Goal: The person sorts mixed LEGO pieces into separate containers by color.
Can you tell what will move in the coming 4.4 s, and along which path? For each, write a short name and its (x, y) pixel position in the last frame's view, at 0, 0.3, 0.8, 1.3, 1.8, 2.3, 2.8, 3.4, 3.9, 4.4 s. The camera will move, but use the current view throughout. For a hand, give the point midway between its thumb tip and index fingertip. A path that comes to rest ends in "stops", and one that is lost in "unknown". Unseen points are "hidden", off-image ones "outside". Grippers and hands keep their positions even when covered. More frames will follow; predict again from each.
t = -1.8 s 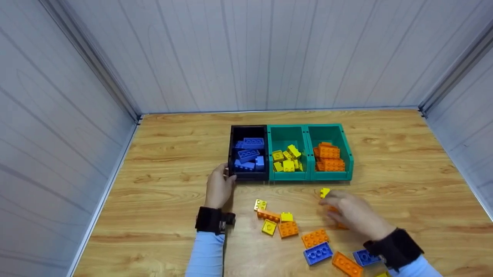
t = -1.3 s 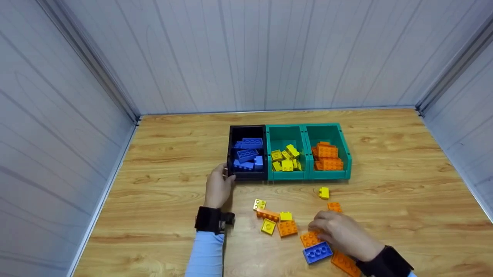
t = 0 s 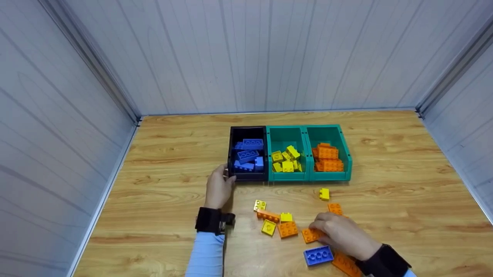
orange 2x4 brick: (312, 234) (316, 221) (331, 148) (316, 143) (320, 143) (320, 143) (320, 143) (320, 143) (320, 143) hidden
long orange brick: (268, 216) (268, 216) (268, 216) (268, 216) (268, 216) (268, 216) (268, 216) (269, 218) (303, 171) (327, 142)
left hand: (231, 169) (231, 169) (231, 169) (231, 169) (231, 169) (230, 169) (247, 181) (261, 216) (297, 175) (317, 149)
right hand: (311, 234) (314, 219) (329, 150) (317, 136) (342, 132) (342, 143) stops

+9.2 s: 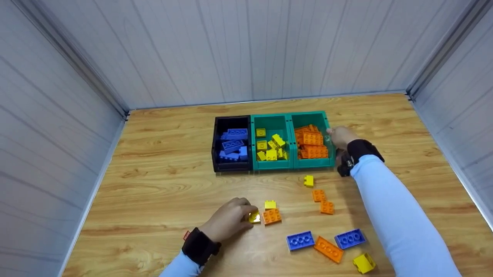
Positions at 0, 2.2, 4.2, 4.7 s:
yellow 2x2 brick: (254, 218) (273, 156) hidden hidden
small yellow brick: (270, 205) (270, 205) (269, 151) (270, 145)
left hand: (253, 217) (275, 159) (270, 152) (268, 143)

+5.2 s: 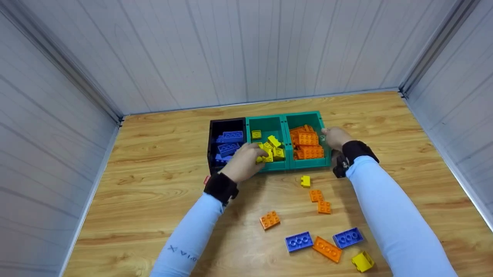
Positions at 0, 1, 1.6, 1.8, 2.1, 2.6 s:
orange 2x3 brick: (270, 220) (271, 221) (291, 179) (301, 156) (310, 140) (307, 140)
left hand: (264, 160) (271, 220) (293, 179) (300, 156) (305, 141) (299, 138)

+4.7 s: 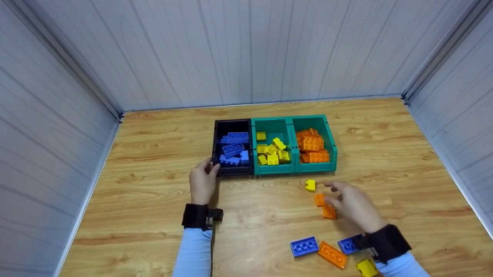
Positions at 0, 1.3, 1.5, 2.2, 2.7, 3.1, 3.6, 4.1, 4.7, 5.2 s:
orange 2x2 brick: (320, 199) (321, 133) (314, 130) stops
orange 2x2 brick: (329, 212) (329, 212) (329, 212) (329, 212) (327, 212) (326, 213) (326, 213) (329, 154) (313, 131) (315, 137)
right hand: (322, 191) (317, 133) (312, 129) (325, 159) (323, 208) (320, 214) (320, 213) (321, 154) (313, 131) (326, 163)

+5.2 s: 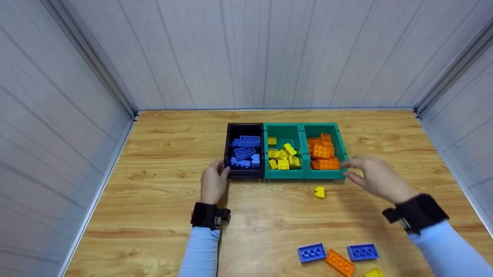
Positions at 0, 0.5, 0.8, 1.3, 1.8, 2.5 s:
blue 2x4 brick: (311, 253) (311, 253) (311, 253) (308, 254) (273, 199) (237, 164)
right hand: (338, 171) (321, 233) (310, 250) (304, 252) (270, 199) (237, 159)

